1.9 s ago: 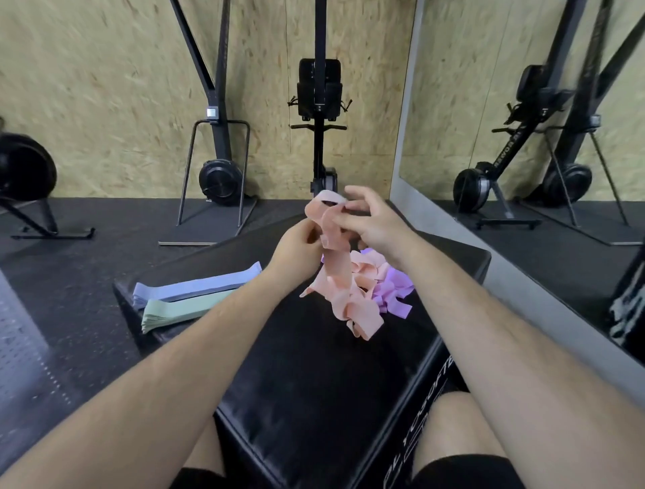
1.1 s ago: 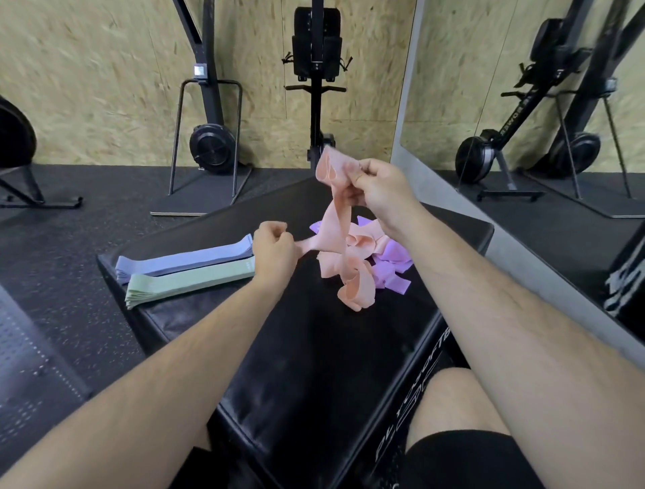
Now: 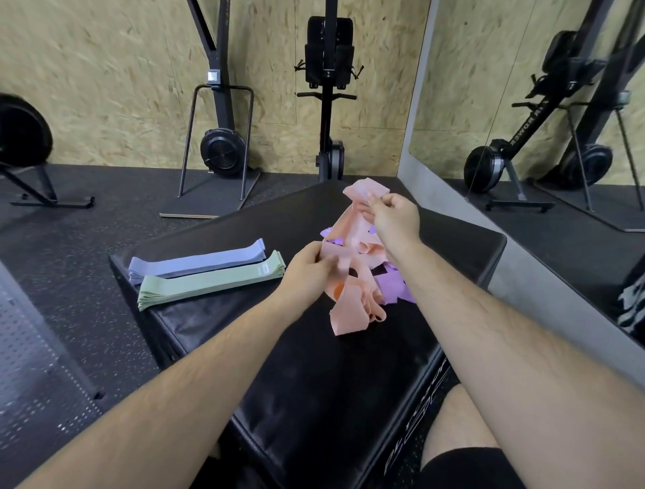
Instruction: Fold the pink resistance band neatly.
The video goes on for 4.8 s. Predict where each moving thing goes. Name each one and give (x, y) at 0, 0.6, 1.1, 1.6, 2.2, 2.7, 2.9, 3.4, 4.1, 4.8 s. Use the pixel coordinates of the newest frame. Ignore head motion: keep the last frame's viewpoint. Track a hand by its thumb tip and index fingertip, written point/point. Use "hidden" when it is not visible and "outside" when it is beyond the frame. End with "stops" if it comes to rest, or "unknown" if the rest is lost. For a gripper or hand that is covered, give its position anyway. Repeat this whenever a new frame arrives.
pink resistance band: (353, 220) (353, 246) (342, 250) (358, 242) (379, 222) (335, 269) (321, 289) (295, 305) (302, 306) (331, 338)
left hand: (332, 255)/(339, 258) (335, 248)/(323, 268) (325, 260)/(315, 276) (322, 263)/(337, 256) (332, 188)/(337, 184) (311, 200)/(322, 221) (296, 231)/(302, 227) (278, 228)/(286, 215) (288, 228)/(291, 232) (246, 328)/(248, 337)
right hand: (372, 197)/(368, 210) (370, 245)/(371, 256) (358, 241)/(360, 256) (378, 224)/(375, 236) (388, 193)/(386, 201) (341, 233)/(338, 230) (321, 259)/(320, 246) (303, 253)/(316, 217) (301, 241)/(300, 239) (300, 332)/(318, 341)

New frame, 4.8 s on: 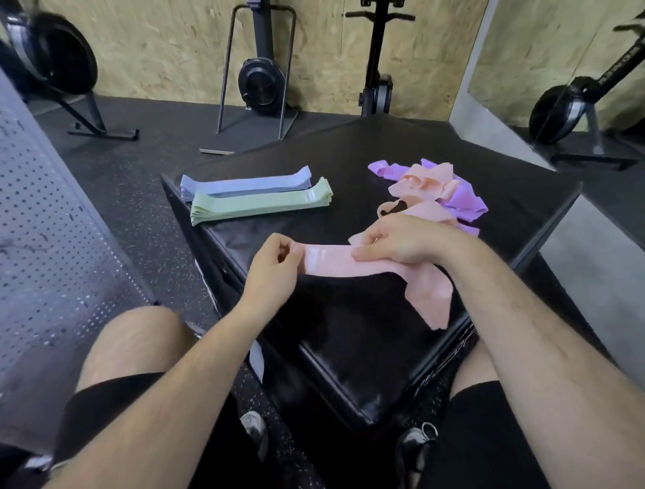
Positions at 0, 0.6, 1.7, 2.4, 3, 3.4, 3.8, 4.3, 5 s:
pink resistance band: (383, 262) (350, 285) (357, 282) (357, 284) (365, 284) stops
left hand: (297, 245)/(298, 255) (268, 261)/(261, 254) (318, 268)/(314, 246) (360, 280)/(362, 255) (366, 281)/(363, 257) (367, 281)/(363, 259) (367, 281)/(363, 257) (366, 282)/(362, 257) (368, 285)/(369, 257)
right hand: (353, 252)/(370, 264) (321, 271)/(344, 275) (353, 281)/(376, 283) (365, 278)/(380, 287) (404, 322)/(407, 306) (422, 275)/(418, 277) (413, 284)/(420, 265) (432, 266)/(431, 268) (430, 293)/(427, 272)

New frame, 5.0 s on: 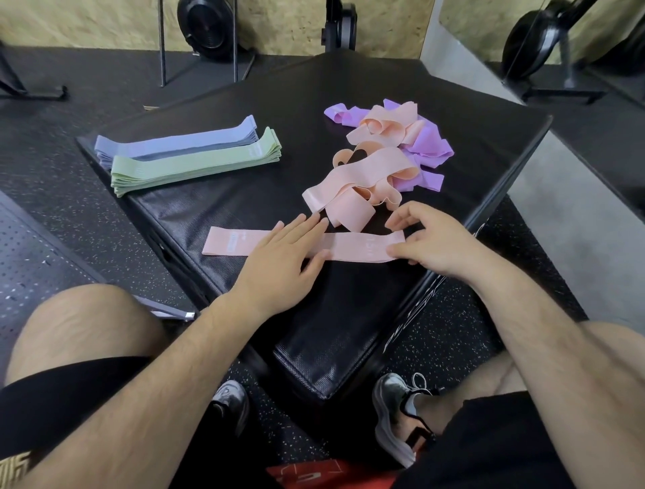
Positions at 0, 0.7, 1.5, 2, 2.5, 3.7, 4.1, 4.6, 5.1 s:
pink resistance band: (363, 171) (363, 171) (338, 150) (334, 93) (366, 51) (320, 196) (299, 233) (297, 229) (292, 242)
pink resistance band: hidden hidden hidden (369, 182) (351, 158) stops
pink resistance band: hidden hidden hidden (362, 138) (379, 146) stops
left hand: (323, 248)/(323, 216) (337, 244)/(344, 229) (323, 174)/(329, 149) (325, 110)/(314, 65) outside (265, 62)/(264, 83) (231, 177)/(232, 181) (222, 210)/(216, 217) (219, 224)/(215, 221)
right hand: (391, 251)/(386, 228) (382, 237)/(374, 229) (348, 144)/(343, 141) (348, 34)/(338, 37) outside (264, 109)/(276, 131) (263, 195)/(273, 213) (261, 217)/(283, 228) (259, 233)/(282, 235)

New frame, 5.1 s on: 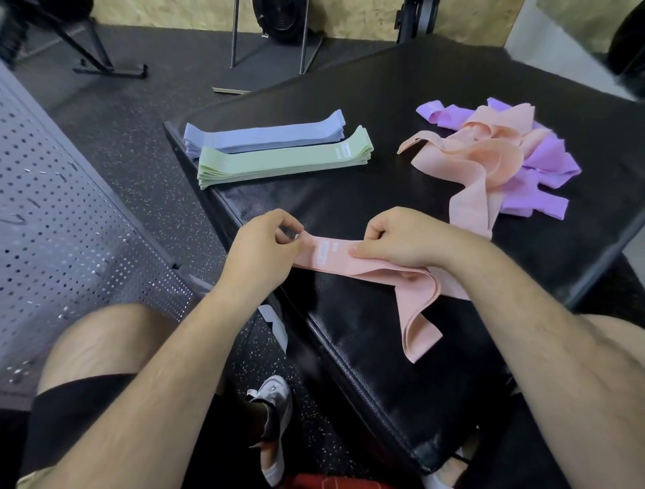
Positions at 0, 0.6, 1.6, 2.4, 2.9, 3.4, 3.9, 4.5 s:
pink resistance band: (388, 267) (385, 267) (399, 262) (406, 268) (403, 269) (390, 266) (388, 267) (402, 273)
left hand: (305, 234)/(302, 231) (290, 237)/(296, 232) (343, 254)/(336, 219) (400, 264)/(399, 229) (400, 264)/(398, 228) (461, 279)/(455, 238) (467, 280)/(478, 247) (459, 265)/(477, 233)
right hand: (348, 250)/(372, 256) (348, 251)/(372, 256) (403, 261)/(427, 260) (419, 263)/(440, 268) (449, 279)/(471, 276) (475, 276)/(487, 275) (513, 285)/(514, 279) (509, 258)/(502, 260)

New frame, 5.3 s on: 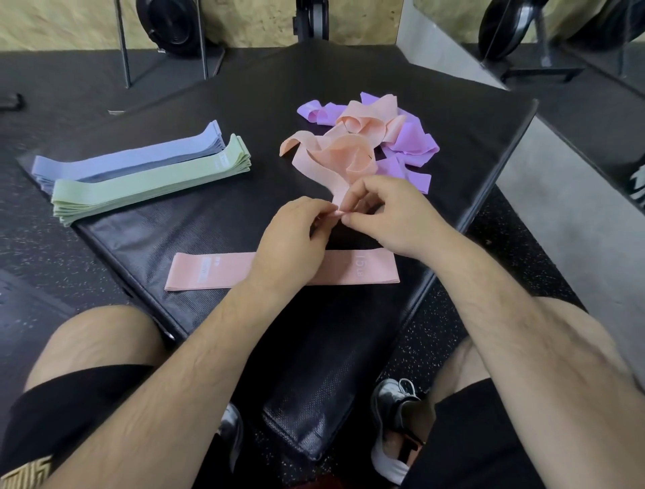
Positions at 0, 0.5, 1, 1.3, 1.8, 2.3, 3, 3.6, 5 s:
pink resistance band: (322, 173) (303, 167) (286, 181) (306, 124) (306, 20) (273, 80) (219, 128) (281, 165) (305, 222)
pink resistance band: (353, 157) (338, 144) (295, 146) (279, 144) (300, 191) stops
left hand: (331, 217)/(335, 211) (313, 197)/(295, 206) (263, 165)/(270, 163) (251, 27)/(259, 8) outside outside unknown
right hand: (346, 219)/(345, 213) (314, 192)/(304, 174) (291, 174)/(277, 162) (292, 58)/(287, 53) outside outside outside outside (195, 107)/(216, 136)

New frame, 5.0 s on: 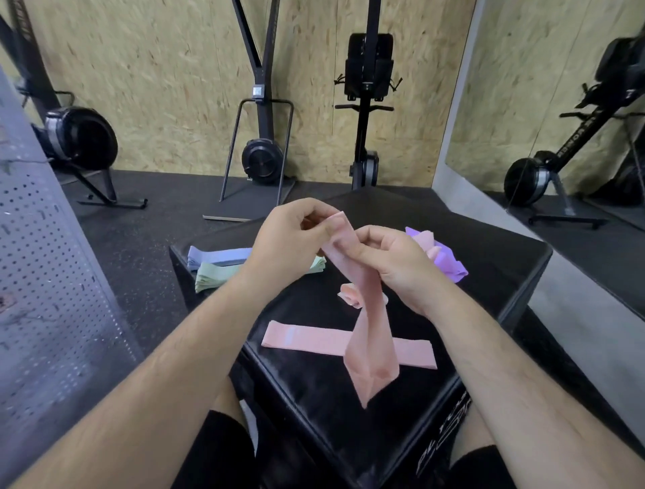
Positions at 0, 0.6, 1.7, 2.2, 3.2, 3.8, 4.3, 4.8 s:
pink resistance band: (371, 308) (345, 326) (345, 342) (346, 340) (365, 342) stops
left hand: (338, 217)/(340, 222) (276, 305)/(278, 306) (296, 328)/(300, 307) (313, 334)/(307, 308) (364, 339)/(359, 314) stops
right hand: (340, 241)/(341, 253) (320, 318)/(333, 329) (315, 333)/(337, 336) (342, 336)/(363, 339) (374, 341)/(379, 342) (412, 372)/(404, 345) (407, 329)/(403, 328) (399, 325)/(404, 326)

